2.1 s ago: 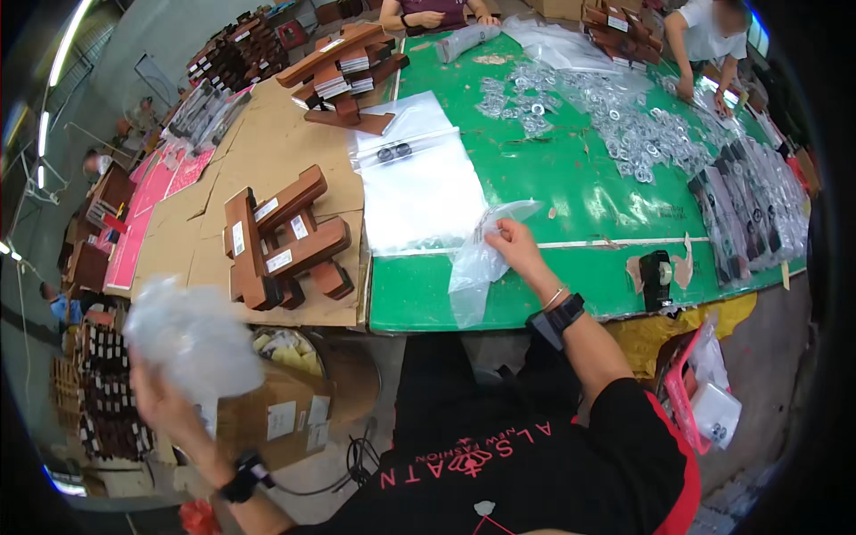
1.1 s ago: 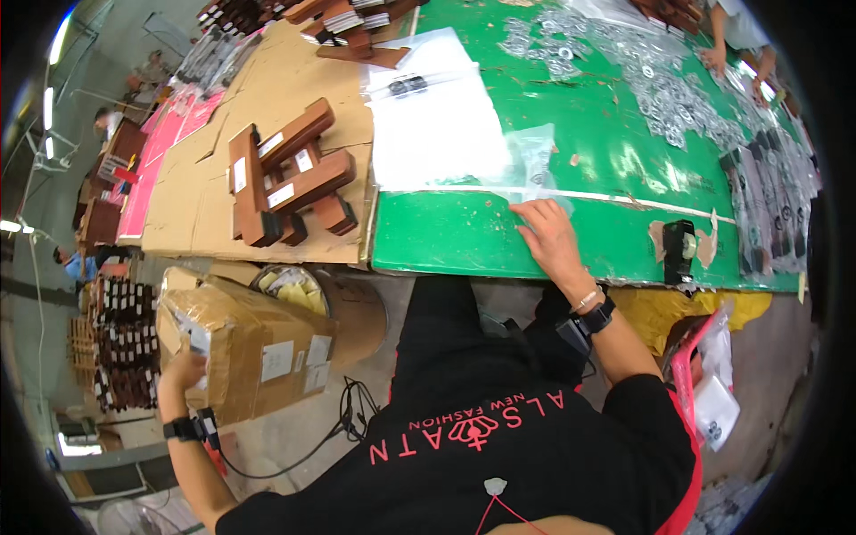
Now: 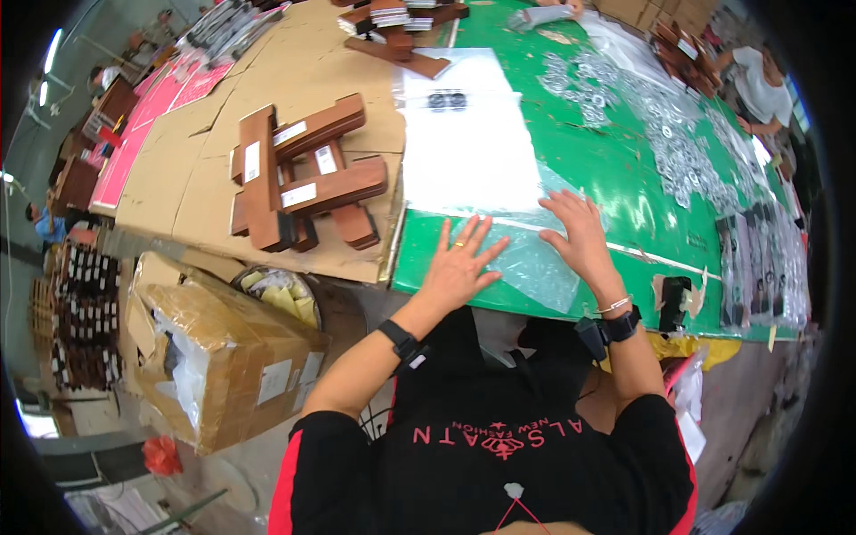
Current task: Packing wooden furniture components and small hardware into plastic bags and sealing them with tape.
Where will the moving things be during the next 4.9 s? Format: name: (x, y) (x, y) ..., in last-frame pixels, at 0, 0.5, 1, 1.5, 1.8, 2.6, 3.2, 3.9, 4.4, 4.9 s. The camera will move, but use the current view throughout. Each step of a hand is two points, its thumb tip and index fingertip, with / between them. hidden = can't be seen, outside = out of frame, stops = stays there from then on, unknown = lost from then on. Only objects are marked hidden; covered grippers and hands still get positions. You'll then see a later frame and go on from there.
thin translucent plastic sheet: (538, 247) (529, 267) (544, 273) (533, 263) (533, 263) (544, 266) (544, 266) (541, 221) (525, 271) (524, 279)
brown wooden leg with QR label: (259, 178) (259, 178) (280, 190) (536, 184) (539, 224) (533, 212) (523, 246) (600, 174) (524, 247) (517, 251)
brown wooden leg: hidden hidden hidden (498, 187) (520, 242) (557, 264) stops
left hand: (497, 273)/(508, 236) (516, 281)/(516, 245) (524, 290)/(526, 253) (505, 279)/(517, 235) (527, 324)/(552, 289) (528, 275)/(529, 271) (402, 182)/(402, 175) (520, 206)/(521, 196) (506, 282)/(523, 279) (472, 188)/(466, 180)
right hand: (552, 234)/(550, 206) (288, 155)/(241, 160) (293, 168)/(269, 179) (555, 229)/(567, 176) (558, 247)/(557, 209) (560, 253)/(563, 205) (538, 272)/(541, 228) (604, 228)/(623, 189) (537, 273)/(534, 229) (546, 257)/(549, 214)

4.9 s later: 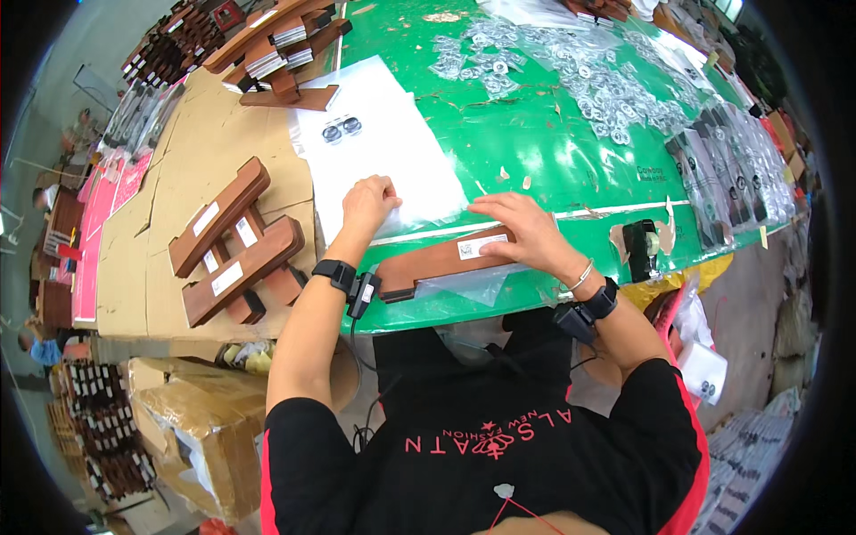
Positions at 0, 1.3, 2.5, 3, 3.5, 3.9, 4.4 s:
thin translucent plastic sheet: (465, 285) (465, 285) (456, 268) (493, 265) (483, 260) hidden hidden
brown wooden leg with QR label: (452, 257) (469, 255) (490, 280) (481, 286) (474, 286) (468, 269) (462, 231)
brown wooden leg: (476, 272) (476, 272) (496, 280) hidden hidden hidden hidden
clear plastic bag with printed symbols: (383, 155) (384, 195) (311, 221) (377, 182) (362, 210) (442, 208) (482, 182)
left hand: (397, 204)/(389, 197) (319, 250)/(320, 238) (264, 260)/(259, 242) (385, 225)/(368, 183) (438, 240)/(447, 194) (494, 329)/(524, 294) (491, 294)/(512, 274)
right hand: (483, 253)/(474, 209) (450, 236)/(446, 211) (521, 289)/(508, 253) (500, 324)/(506, 281) (484, 321)/(500, 277) (488, 304)/(472, 284) (470, 283)/(467, 266)

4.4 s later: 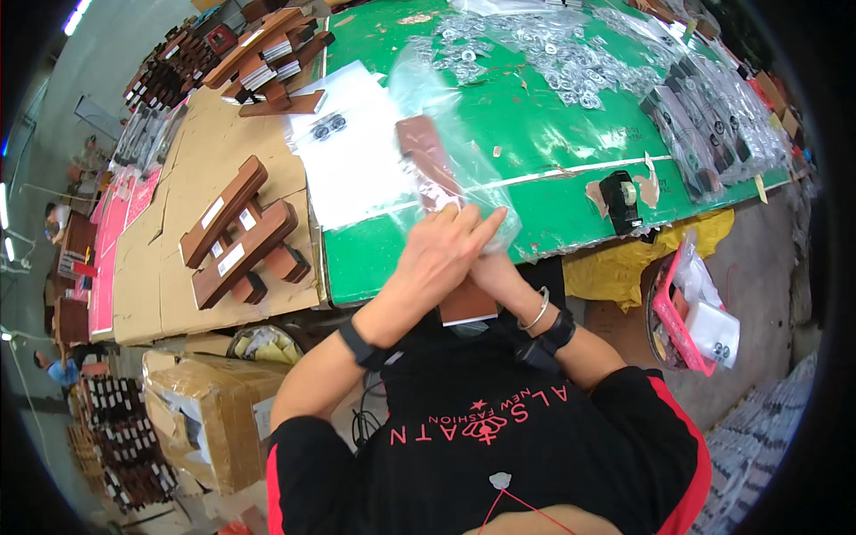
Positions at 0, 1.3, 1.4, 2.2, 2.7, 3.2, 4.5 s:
brown wooden leg with QR label: (439, 203) (457, 179) (459, 179) (482, 156) (481, 157) (486, 155) (441, 211)
clear plastic bag with printed symbols: (448, 154) (479, 214) (480, 213) (505, 212) (501, 209) (515, 178) (452, 204)
left hand: (469, 256)/(487, 234) (531, 320)/(542, 257) (530, 319)/(540, 256) (473, 271)/(488, 226) (427, 239)/(449, 187) (416, 144)/(428, 139) (373, 191)/(392, 187)
right hand: (450, 249)/(447, 235) (464, 210)/(468, 160) (468, 220)/(474, 165) (540, 234)/(530, 190) (534, 298)/(542, 267) (614, 171)/(597, 175) (490, 206)/(487, 194)

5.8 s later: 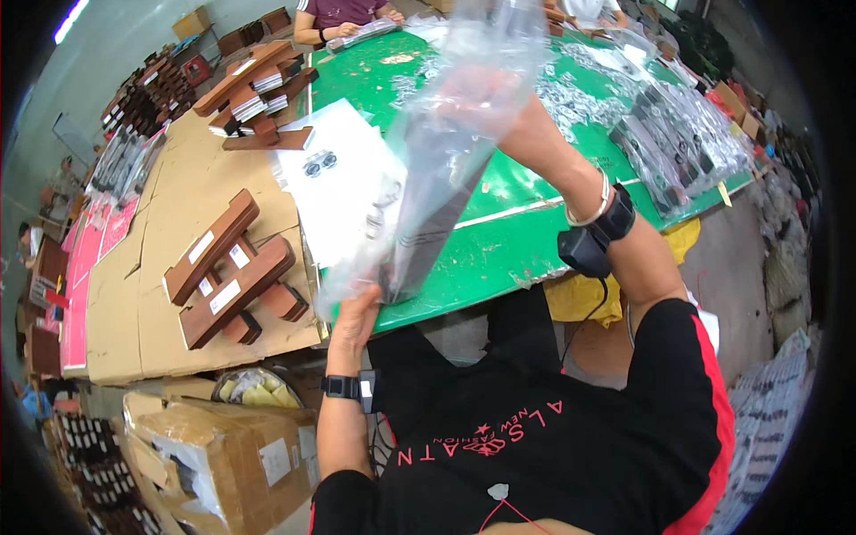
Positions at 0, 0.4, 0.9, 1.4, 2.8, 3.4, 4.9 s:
brown wooden leg with QR label: (425, 207) (408, 197) (387, 248) stops
clear plastic bag with printed symbols: (435, 167) (445, 204) (451, 257) (450, 268) (464, 277) (453, 273) (438, 264)
small packet of metal washers: hidden hidden (549, 118) (566, 124) (536, 237) (537, 225) (439, 272)
left hand: (381, 285)/(368, 241) (351, 259)/(342, 227) (334, 298)/(340, 276) (318, 308)/(334, 287) (536, 217)/(538, 209) (469, 249)/(479, 240) (463, 278)/(480, 259)
right hand: (443, 111)/(441, 100) (480, 145)/(481, 139) (543, 145)/(545, 137) (557, 130)/(556, 130) (517, 236)/(502, 237) (532, 225)/(509, 233) (509, 179)/(509, 172)

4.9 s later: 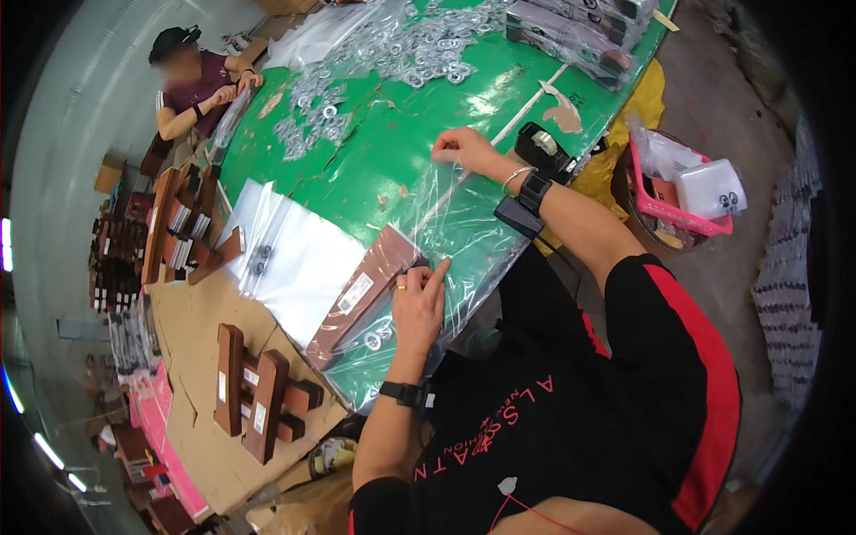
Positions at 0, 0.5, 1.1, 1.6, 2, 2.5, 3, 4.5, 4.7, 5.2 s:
clear plastic bag with printed symbols: (415, 281) (419, 290) (418, 294) (408, 311) (407, 315) (410, 310) (412, 308) (390, 318) (388, 319) (377, 318)
left hand: (440, 287)/(445, 262) (417, 243)/(411, 230) (411, 227)/(415, 223) (341, 222)/(357, 195) (329, 236)/(345, 213) (364, 261)/(365, 235) (380, 259)/(362, 237) (400, 282)/(399, 262) (388, 281)/(380, 257) (420, 299)/(359, 245)
right hand: (434, 159)/(432, 150) (440, 186)/(439, 172) (427, 198)/(425, 187) (379, 258)/(383, 253) (387, 287)/(383, 281) (459, 374)/(437, 369) (492, 280)/(492, 276) (414, 266)/(410, 256) (411, 266)/(408, 254) (409, 259)/(405, 250)

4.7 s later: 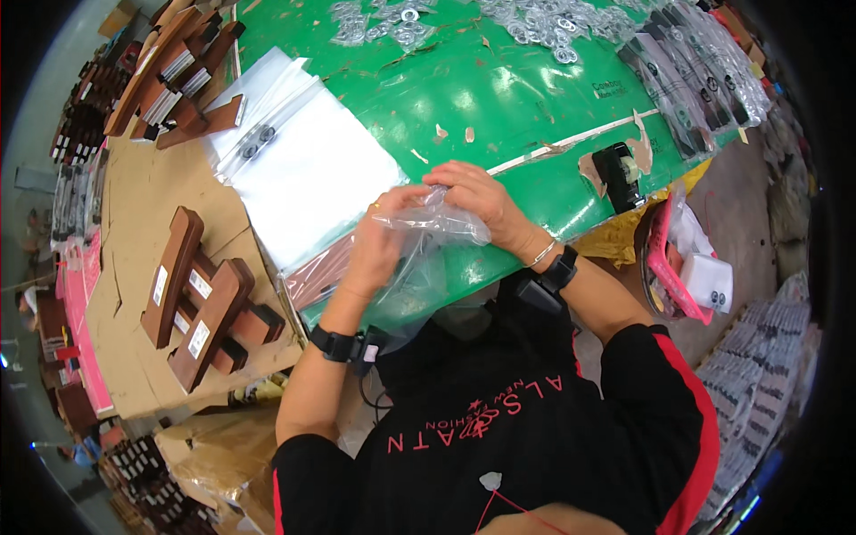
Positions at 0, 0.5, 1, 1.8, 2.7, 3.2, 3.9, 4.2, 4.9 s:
clear plastic bag with printed symbols: (388, 262) (375, 259) (377, 255) (377, 261) (373, 236) (379, 236) stops
left hand: (417, 224)/(420, 193) (430, 254)/(399, 169) (428, 240)/(417, 173) (367, 328)/(368, 316) (419, 220)/(394, 157) (409, 175)/(403, 185) (425, 190)/(406, 185) (421, 188)/(406, 185) (411, 175)/(414, 179)
right hand: (447, 217)/(450, 204) (447, 209)/(448, 198) (450, 207)/(449, 195) (445, 205)/(443, 192) (458, 194)/(442, 176) (448, 189)/(454, 176) (434, 161)/(453, 175) (443, 156)/(442, 174) (444, 192)/(457, 163)

